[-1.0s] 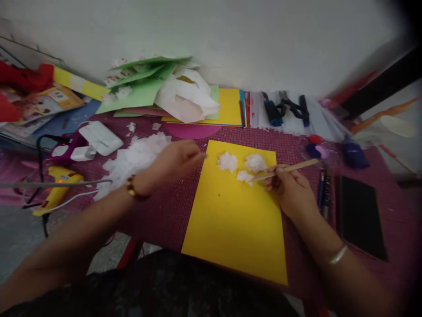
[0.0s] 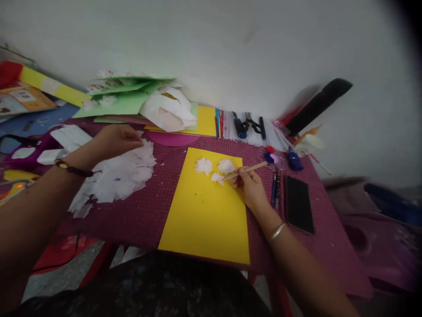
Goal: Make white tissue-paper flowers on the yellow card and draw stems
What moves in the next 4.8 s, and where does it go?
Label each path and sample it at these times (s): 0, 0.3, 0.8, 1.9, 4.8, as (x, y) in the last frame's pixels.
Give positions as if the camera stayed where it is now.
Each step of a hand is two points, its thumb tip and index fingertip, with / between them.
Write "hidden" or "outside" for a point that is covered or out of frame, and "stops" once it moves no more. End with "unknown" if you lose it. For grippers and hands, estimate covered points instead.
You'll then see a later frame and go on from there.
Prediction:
white tissue square: (140, 137) (186, 158) (203, 164) (218, 181) hidden
left hand: (141, 144)/(139, 147) (188, 162)/(181, 158) (204, 164)/(202, 165) (219, 178)/(217, 174) unknown

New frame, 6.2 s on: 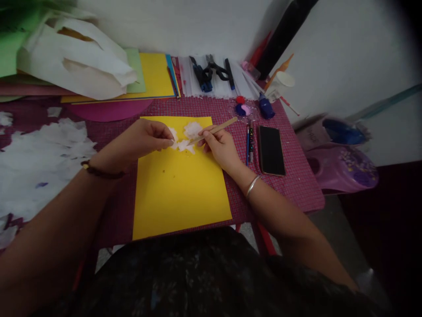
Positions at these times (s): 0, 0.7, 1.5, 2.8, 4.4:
white tissue square: (175, 144) (187, 148) hidden hidden hidden
left hand: (174, 142)/(171, 145) (180, 146)/(185, 143) (157, 129)/(160, 132) (3, 227)/outside unknown
right hand: (199, 129)/(200, 134) (200, 132)/(199, 140) (190, 159)/(187, 164) (209, 134)/(209, 136) (201, 134)/(205, 137)

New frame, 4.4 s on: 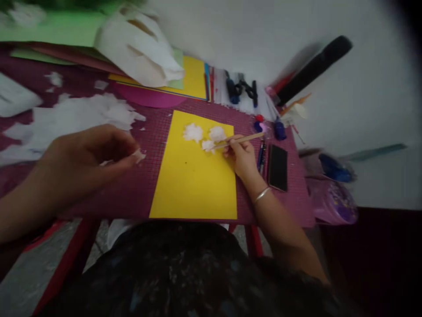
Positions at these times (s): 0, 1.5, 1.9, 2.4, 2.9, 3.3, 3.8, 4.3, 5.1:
wooden craft stick: (239, 140) (235, 143) (236, 142) (239, 145) (240, 148) (241, 151) (240, 141) (247, 139) (237, 152)
white tissue square: hidden (191, 138) (206, 148) (210, 147) hidden hidden hidden hidden hidden
white tissue square: hidden hidden hidden hidden hidden hidden hidden (200, 130) (219, 143)
right hand: (229, 138)/(230, 141) (225, 140)/(218, 144) (227, 137)/(221, 142) (229, 141)/(220, 147) (211, 161)/(204, 164) (224, 148)/(218, 152) (230, 136)/(226, 145) (238, 132)/(230, 137) (221, 143)/(224, 149)

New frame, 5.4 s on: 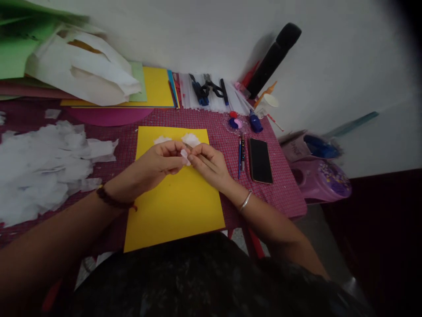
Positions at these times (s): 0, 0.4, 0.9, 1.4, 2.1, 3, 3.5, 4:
wooden craft stick: (201, 158) (204, 157) (207, 153) (203, 155) (210, 145) (206, 145) (217, 140) (207, 149)
white tissue square: (185, 157) (186, 156) (190, 149) (184, 152) (159, 141) (180, 165) (185, 155) (184, 153)
left hand: (190, 165)/(187, 157) (190, 162)/(183, 156) (184, 150)/(181, 152) (188, 157)/(179, 156) (159, 138)/(156, 141) (180, 160)/(180, 162) (181, 154)/(179, 155) (183, 147)/(180, 151)
right hand: (183, 156)/(193, 160) (184, 155)/(194, 159) (190, 150)/(199, 155) (186, 155)/(194, 159) (195, 140)/(196, 152) (193, 141)/(190, 149) (208, 133)/(200, 144) (193, 149)/(189, 156)

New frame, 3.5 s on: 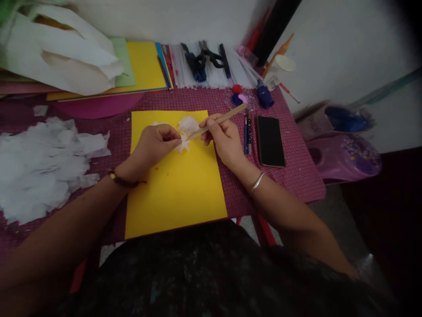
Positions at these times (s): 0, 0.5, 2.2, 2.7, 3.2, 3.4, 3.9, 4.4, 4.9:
wooden craft stick: (216, 122) (206, 133) (211, 126) (213, 126) (214, 126) (210, 132) (207, 131) (218, 124) (204, 143)
white tissue square: hidden hidden (70, 120) (152, 155) stops
white tissue square: hidden hidden hidden hidden (153, 131) (160, 134) (170, 148) (181, 144) (180, 141)
left hand: (179, 141)/(177, 143) (179, 134)/(177, 139) (77, 115)/(65, 113) (101, 136)/(97, 130) (156, 131)/(153, 123) (163, 132)/(158, 131) (165, 146)/(165, 148) (178, 146)/(175, 143) (174, 139)/(172, 143)
right hand: (203, 114)/(197, 129) (189, 135)/(187, 144) (197, 120)/(200, 130) (199, 120)/(202, 129) (200, 122)/(206, 130) (192, 132)/(198, 137) (192, 128)/(195, 135) (201, 119)/(205, 128) (188, 145)/(185, 150)

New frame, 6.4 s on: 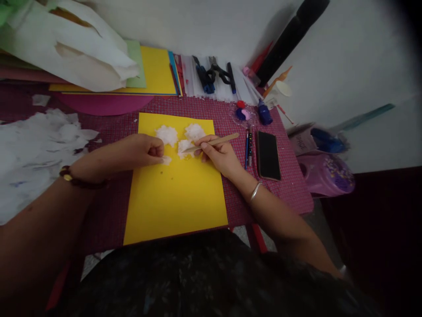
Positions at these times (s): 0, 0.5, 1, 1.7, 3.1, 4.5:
white tissue square: (166, 160) (166, 160) (168, 153) (189, 157) (190, 153) (186, 149)
left hand: (161, 161)/(155, 161) (162, 157)/(164, 151) (161, 155)/(155, 154) (182, 157)/(178, 162) (184, 156)/(181, 148) (173, 145)/(181, 139)
right hand: (195, 142)/(198, 148) (196, 142)/(194, 144) (199, 138)/(196, 141) (197, 138)/(194, 140) (199, 142)/(198, 152) (206, 139)/(196, 139)

